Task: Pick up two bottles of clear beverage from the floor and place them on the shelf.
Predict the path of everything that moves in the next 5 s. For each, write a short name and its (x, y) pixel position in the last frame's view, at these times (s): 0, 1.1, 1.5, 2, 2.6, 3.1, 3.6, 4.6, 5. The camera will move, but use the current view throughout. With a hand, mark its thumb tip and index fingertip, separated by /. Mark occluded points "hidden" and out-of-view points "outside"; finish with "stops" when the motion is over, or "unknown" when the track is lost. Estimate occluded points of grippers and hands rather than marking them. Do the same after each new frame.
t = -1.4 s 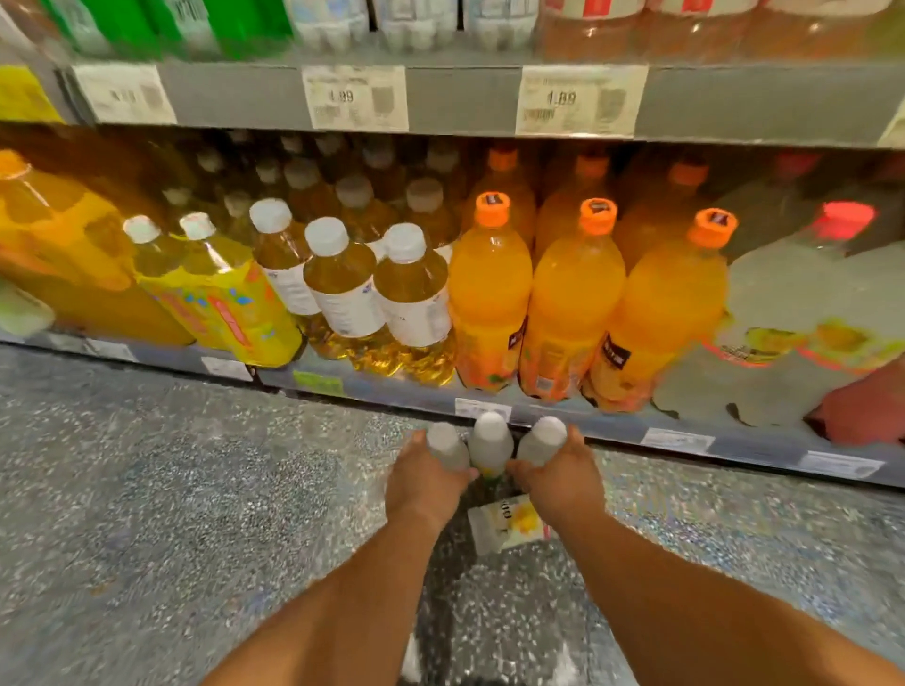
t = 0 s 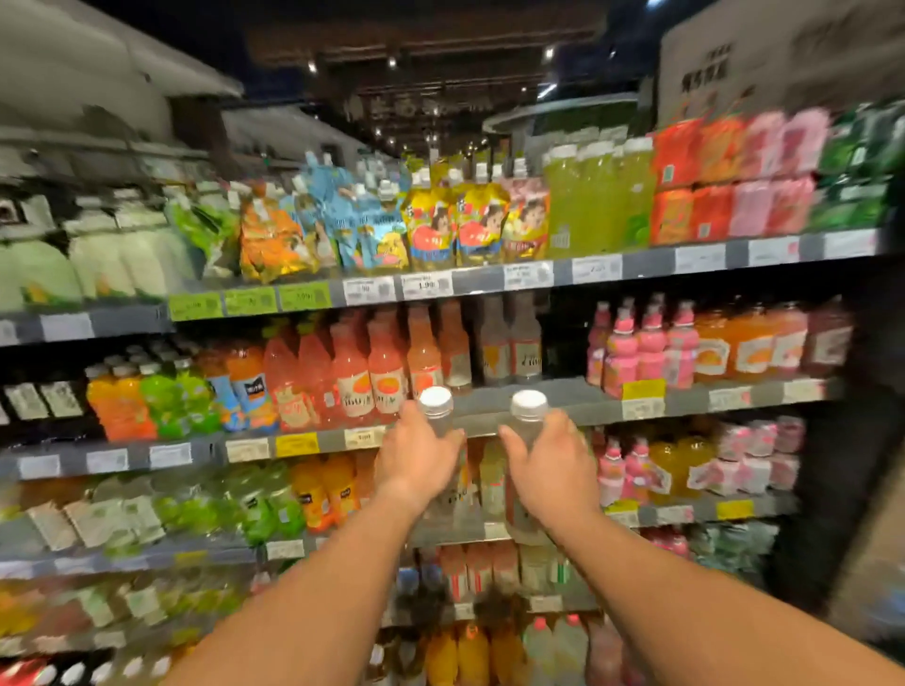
clear beverage bottle with white cap: (441, 460) (489, 365) (489, 368) (497, 360) (498, 350) stops
clear beverage bottle with white cap: (526, 467) (532, 360) (531, 362) (529, 355) stops
clear beverage bottle with white cap: outside outside outside outside outside outside outside (452, 634) (466, 450)
clear beverage bottle with white cap: outside outside outside outside outside outside outside (523, 653) (572, 462)
left hand: (459, 428)/(420, 416) (506, 329)/(484, 340) (485, 339)/(483, 347) (504, 336)/(483, 348) (454, 585)/(441, 582) outside outside (465, 611)/(448, 607) (485, 417)/(461, 411)
right hand: (508, 425)/(543, 430) (525, 325)/(544, 333) (543, 333)/(539, 339) (537, 327)/(548, 336) (545, 622)/(555, 608) outside outside (504, 622)/(523, 606) (537, 428)/(563, 417)

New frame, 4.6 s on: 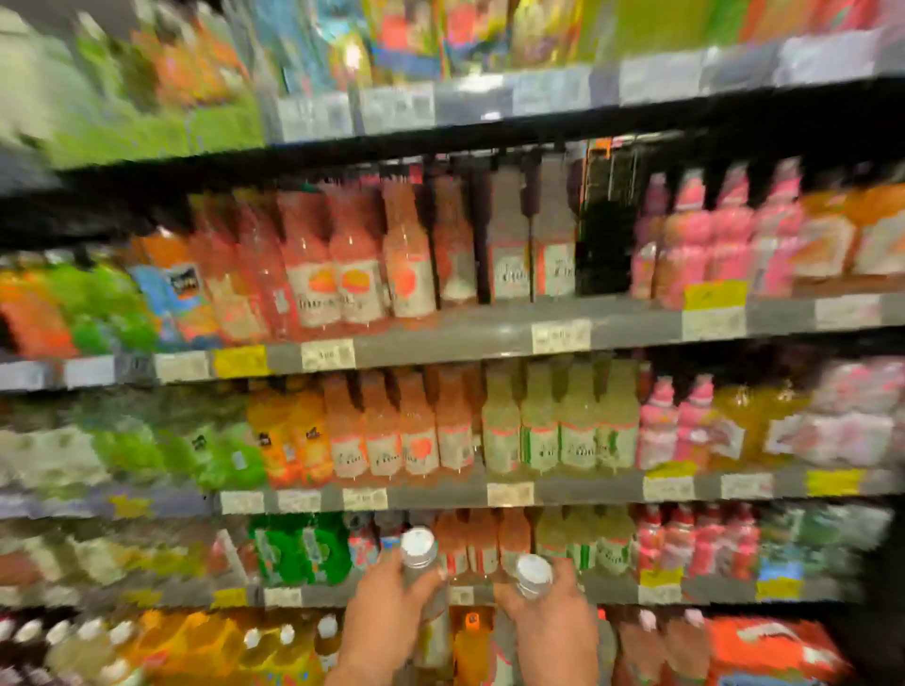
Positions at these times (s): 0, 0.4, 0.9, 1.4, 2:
clear beverage bottle with white cap: (426, 594) (431, 290) (496, 164) (501, 208) (503, 214)
clear beverage bottle with white cap: (520, 629) (643, 138) outside (581, 107) (567, 124)
left hand: (446, 565)/(423, 558) (460, 208)/(427, 226) (524, 102)/(496, 108) (522, 150)/(486, 178) (518, 164)/(468, 186)
right hand: (500, 583)/(530, 563) (556, 226)/(606, 224) (580, 88)/(612, 68) (542, 139)/(578, 154) (534, 168)/(584, 181)

